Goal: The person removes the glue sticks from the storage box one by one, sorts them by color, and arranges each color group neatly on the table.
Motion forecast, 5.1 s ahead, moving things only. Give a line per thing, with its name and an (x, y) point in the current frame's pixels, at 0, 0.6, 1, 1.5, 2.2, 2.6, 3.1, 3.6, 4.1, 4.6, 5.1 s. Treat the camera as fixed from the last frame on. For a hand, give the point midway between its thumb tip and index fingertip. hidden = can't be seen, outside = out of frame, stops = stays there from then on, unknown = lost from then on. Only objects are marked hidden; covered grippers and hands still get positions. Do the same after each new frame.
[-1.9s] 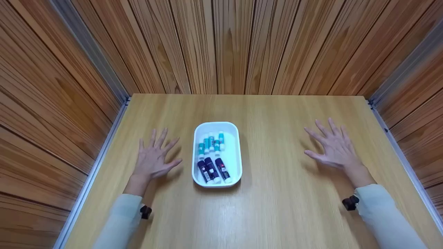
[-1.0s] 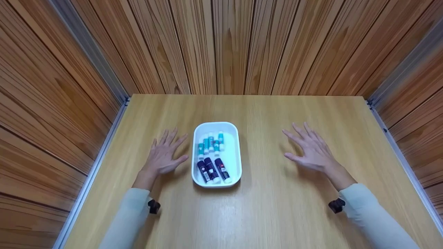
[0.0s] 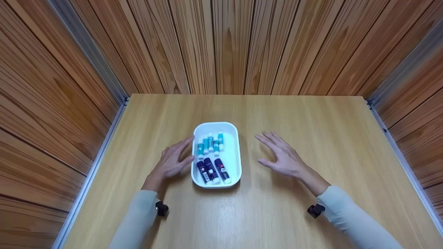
right hand: (260, 148) (243, 147) (233, 146) (223, 146) (216, 145) (215, 141) (215, 141) (216, 140) (215, 141) stops

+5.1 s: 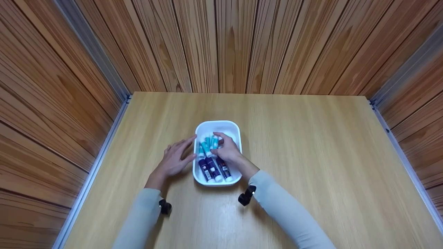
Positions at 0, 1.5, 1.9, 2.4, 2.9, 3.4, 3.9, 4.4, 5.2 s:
teal and white glue stick: (215, 142) (220, 134) (228, 131) (243, 131) (260, 130) (267, 132) (270, 137) stops
right hand: (216, 142) (222, 133) (230, 132) (245, 129) (262, 128) (270, 130) (273, 134) stops

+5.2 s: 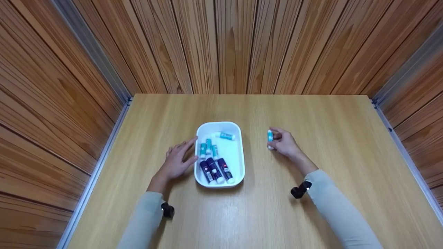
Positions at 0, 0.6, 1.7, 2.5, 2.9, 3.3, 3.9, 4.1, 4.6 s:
right hand: (273, 136) (274, 131) (244, 130) (219, 135) (216, 141) (216, 144) (216, 148) stops

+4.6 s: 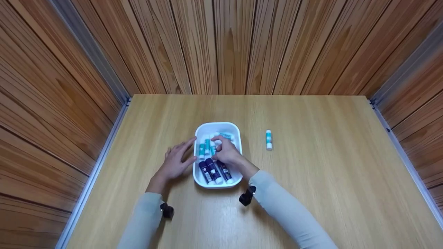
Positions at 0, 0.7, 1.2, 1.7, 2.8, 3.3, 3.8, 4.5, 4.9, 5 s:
teal and white glue stick: (213, 149) (213, 147) (213, 142) (215, 137) (249, 128) (264, 130) (273, 132) (277, 138) stops
right hand: (215, 149) (215, 148) (214, 142) (217, 137) (251, 126) (266, 129) (276, 131) (279, 136) stops

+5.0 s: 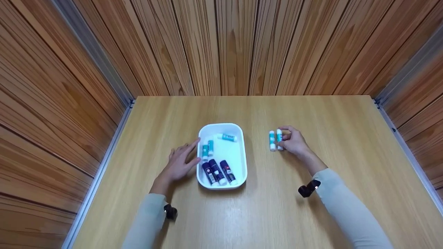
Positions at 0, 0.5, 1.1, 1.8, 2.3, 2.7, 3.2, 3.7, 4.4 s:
right hand: (282, 136) (281, 137) (281, 135) (269, 134) (253, 133) (239, 132) (222, 135) (216, 140) (213, 143)

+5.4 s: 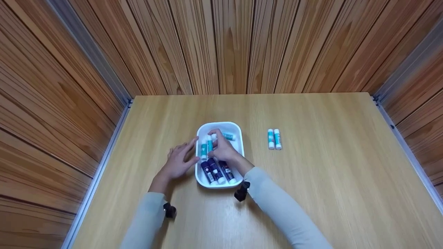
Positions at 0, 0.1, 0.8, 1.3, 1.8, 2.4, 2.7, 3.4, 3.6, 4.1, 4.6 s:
teal and white glue stick: (210, 144) (210, 143) (210, 143) (211, 137) (214, 135) (226, 132) (237, 131) (259, 129) (266, 130) (281, 131) (285, 133)
right hand: (211, 145) (211, 145) (211, 143) (212, 137) (216, 135) (229, 132) (239, 130) (262, 129) (268, 129) (283, 131) (286, 132)

